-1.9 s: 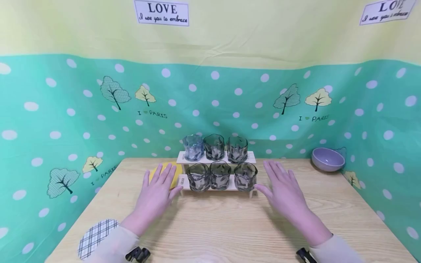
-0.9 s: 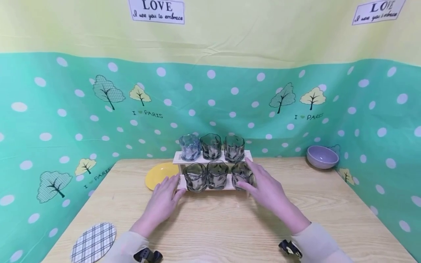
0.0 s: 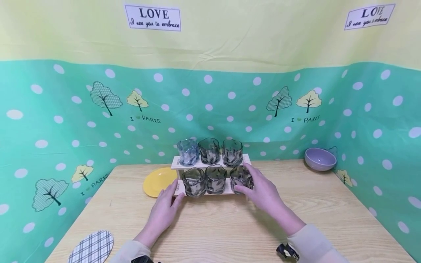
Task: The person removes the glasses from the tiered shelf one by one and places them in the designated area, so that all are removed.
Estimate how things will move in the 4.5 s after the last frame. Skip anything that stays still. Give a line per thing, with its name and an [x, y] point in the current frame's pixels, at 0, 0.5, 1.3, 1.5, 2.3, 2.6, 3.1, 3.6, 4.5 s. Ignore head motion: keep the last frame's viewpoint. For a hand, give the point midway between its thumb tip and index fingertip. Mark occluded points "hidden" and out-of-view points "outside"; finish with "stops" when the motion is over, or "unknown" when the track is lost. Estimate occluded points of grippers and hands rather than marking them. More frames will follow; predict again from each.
smoky grey glass tumbler: [241, 179] [241, 179] [258, 169] [264, 166] [275, 167] [276, 170] [276, 173] stops
right hand: [239, 175] [239, 175] [255, 162] [261, 159] [274, 161] [275, 164] [275, 167] [274, 170] [268, 158]

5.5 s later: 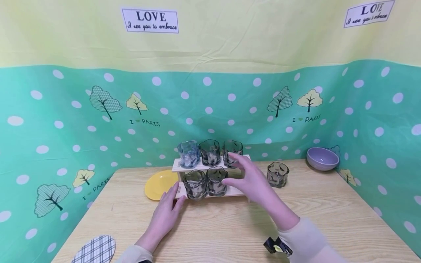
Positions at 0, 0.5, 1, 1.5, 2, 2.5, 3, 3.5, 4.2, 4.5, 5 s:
smoky grey glass tumbler: [216, 182] [216, 182] [216, 182] [217, 182] [217, 182] [220, 181] [235, 180] [260, 179] [289, 175] [297, 174] [302, 175]
right hand: [223, 168] [216, 175] [213, 178] [213, 176] [214, 176] [217, 176] [232, 175] [258, 172] [289, 167] [298, 166] [305, 167]

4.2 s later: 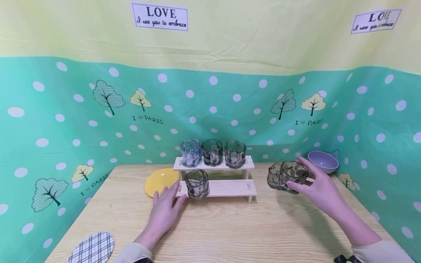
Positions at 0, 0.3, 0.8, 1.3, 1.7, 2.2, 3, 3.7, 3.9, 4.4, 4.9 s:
smoky grey glass tumbler: [293, 177] [300, 176] [306, 178] [304, 178] [301, 176] stops
right hand: [292, 169] [300, 168] [307, 170] [305, 172] [302, 172] [300, 172] [300, 171] [272, 162] [257, 163] [221, 170] [203, 175]

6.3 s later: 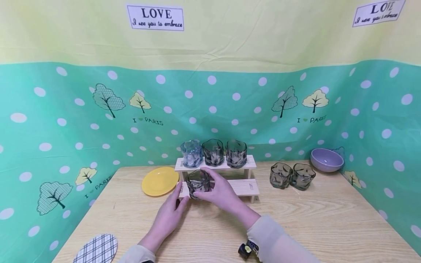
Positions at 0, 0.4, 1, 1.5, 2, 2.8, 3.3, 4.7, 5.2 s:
smoky grey glass tumbler: [199, 184] [199, 183] [212, 182] [242, 181] [275, 182] [320, 173] [330, 175] [325, 180] [325, 180]
right hand: [194, 181] [195, 180] [208, 179] [239, 178] [272, 177] [320, 168] [334, 169] [329, 176] [330, 174]

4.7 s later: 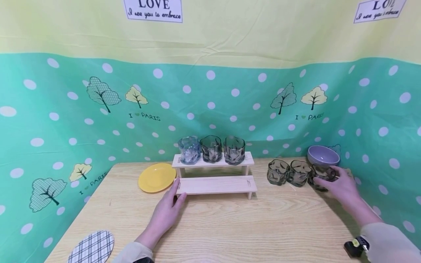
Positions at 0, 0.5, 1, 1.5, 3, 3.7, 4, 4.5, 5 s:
smoky grey glass tumbler: [234, 150] [234, 150] [234, 150] [234, 150] [234, 150] [235, 151] [239, 153] [257, 160] [273, 171]
right hand: [326, 173] [327, 171] [309, 154] [271, 147] [231, 145] [231, 146] [235, 148] [253, 153] [269, 164]

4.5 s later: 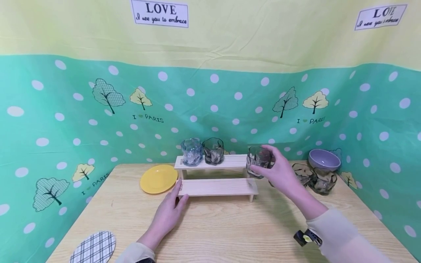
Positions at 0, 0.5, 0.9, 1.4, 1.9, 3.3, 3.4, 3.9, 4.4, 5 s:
smoky grey glass tumbler: [259, 162] [275, 173] [283, 183] [283, 190] [283, 194] [283, 199] [283, 199] [283, 199] hidden hidden
right hand: [255, 156] [271, 166] [278, 178] [279, 185] [279, 189] [279, 171] [275, 167] [244, 151] [224, 144] [212, 146]

